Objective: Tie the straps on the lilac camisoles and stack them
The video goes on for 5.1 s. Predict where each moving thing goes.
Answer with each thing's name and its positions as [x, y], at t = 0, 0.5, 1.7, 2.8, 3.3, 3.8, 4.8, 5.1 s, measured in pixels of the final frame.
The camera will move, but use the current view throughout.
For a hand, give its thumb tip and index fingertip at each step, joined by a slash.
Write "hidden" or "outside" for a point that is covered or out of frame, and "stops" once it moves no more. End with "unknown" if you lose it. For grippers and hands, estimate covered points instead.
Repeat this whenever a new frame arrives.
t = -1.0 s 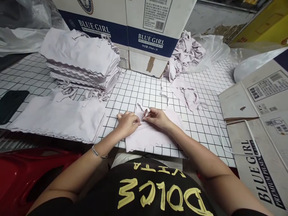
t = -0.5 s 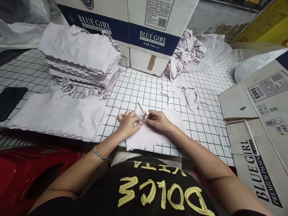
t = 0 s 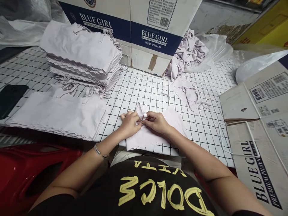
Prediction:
lilac camisole: [154, 134] [155, 129] [155, 131] [158, 134] [156, 135] [155, 136] [151, 129] [54, 64]
left hand: [142, 124]/[140, 125] [131, 142]/[131, 133] unknown
right hand: [143, 123]/[145, 121] [180, 123]/[187, 126] [165, 139]/[159, 125] [186, 116]/[179, 117] [170, 122]/[172, 124] [167, 123]/[169, 126] [195, 122]/[196, 122] [114, 74]/[113, 72]

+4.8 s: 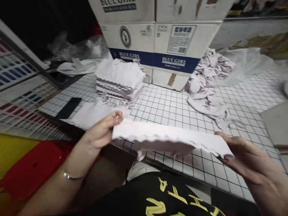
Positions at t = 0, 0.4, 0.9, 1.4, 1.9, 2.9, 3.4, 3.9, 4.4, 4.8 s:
lilac camisole: [169, 138] [96, 85] [95, 116] hidden hidden [116, 120] stops
lilac camisole: [208, 103] [208, 103] [208, 103] [204, 101] [217, 88] [209, 120] [233, 106] [231, 98] [225, 117] [214, 96]
left hand: [125, 119]/[119, 117] [66, 79]/[65, 76] unknown
right hand: [217, 138]/[219, 138] [140, 91]/[140, 90] [114, 130]/[116, 134] [212, 98]/[212, 97] [231, 70]/[233, 61] [224, 128]/[222, 121] [260, 87]/[255, 86] outside outside outside/[275, 82]

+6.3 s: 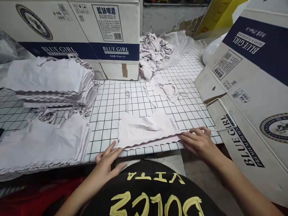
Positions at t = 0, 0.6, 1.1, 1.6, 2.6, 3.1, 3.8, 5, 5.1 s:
lilac camisole: [148, 130] [146, 133] [145, 134] [145, 134] [142, 133] [143, 138] [143, 139] [141, 135] [143, 135]
left hand: [122, 160]/[124, 149] [124, 131]/[121, 133] [128, 105]/[124, 106] [121, 81]/[119, 75] [127, 115]/[126, 114] [138, 128]/[137, 129] [137, 129]/[135, 132] [134, 143]/[136, 134] [140, 141]/[139, 137]
right hand: [184, 142]/[175, 137] [169, 151]/[163, 137] [124, 132]/[124, 117] [124, 133]/[124, 119] [133, 105]/[136, 105] [137, 122]/[140, 119] [139, 127]/[139, 124] [156, 116]/[157, 115] [158, 107]/[160, 110]

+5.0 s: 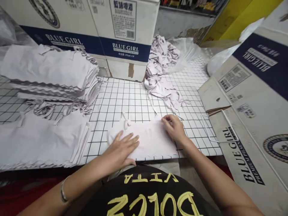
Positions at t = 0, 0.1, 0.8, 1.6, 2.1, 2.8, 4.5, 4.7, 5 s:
lilac camisole: [144, 140] [148, 140] [168, 135] [181, 150] [162, 147] [155, 145] outside [22, 155] [22, 155]
left hand: [136, 148]/[138, 138] [143, 146]/[142, 142] [161, 95]/[160, 91] [171, 108]/[172, 103] [155, 135]/[153, 134] [157, 133]/[154, 137] unknown
right hand: [161, 121]/[161, 120] [163, 112]/[164, 116] [154, 145]/[148, 132] [176, 116]/[177, 118] [160, 128]/[161, 129] [154, 130]/[158, 132] [81, 147]/[85, 138] [146, 103]/[147, 103] [173, 86]/[174, 86]

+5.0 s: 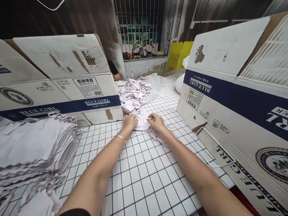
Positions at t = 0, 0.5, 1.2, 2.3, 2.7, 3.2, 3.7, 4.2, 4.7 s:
lilac camisole: [143, 122] [121, 151] [120, 161] [120, 102] [143, 102] [152, 123] [126, 94] [137, 183] [137, 185]
left hand: [139, 116]/[136, 116] [100, 152]/[102, 153] [82, 168]/[85, 161] [74, 105]/[73, 106] [125, 87]/[128, 78] [136, 150]/[138, 144] [79, 104]/[81, 103] outside [112, 150]/[105, 151]
right hand: [149, 119]/[150, 118] [154, 136]/[155, 134] [124, 145]/[123, 140] [153, 75]/[157, 70] [135, 72]/[138, 66] [170, 62]/[173, 59] [164, 87]/[166, 86] [180, 199]/[174, 194] outside/[118, 209]

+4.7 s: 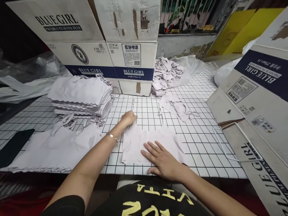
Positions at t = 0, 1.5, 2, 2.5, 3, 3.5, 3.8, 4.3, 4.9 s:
lilac camisole: [152, 146] [152, 146] [150, 147] [150, 148] [150, 148] [150, 148] [150, 148] [150, 149] [145, 149]
left hand: [139, 116]/[134, 114] [145, 136]/[141, 134] [145, 137]/[143, 140] [145, 138]/[143, 141] [145, 139]/[142, 142] [145, 139]/[143, 141] [144, 139]/[142, 142] [144, 139]/[142, 142] [133, 144]/[125, 144]
right hand: [147, 173]/[140, 151] [152, 118]/[156, 118] [145, 134]/[148, 131] [145, 137]/[149, 134] [144, 138]/[149, 135] [145, 138]/[149, 136] [145, 137]/[149, 135] [144, 138]/[148, 136] [148, 139]/[149, 133]

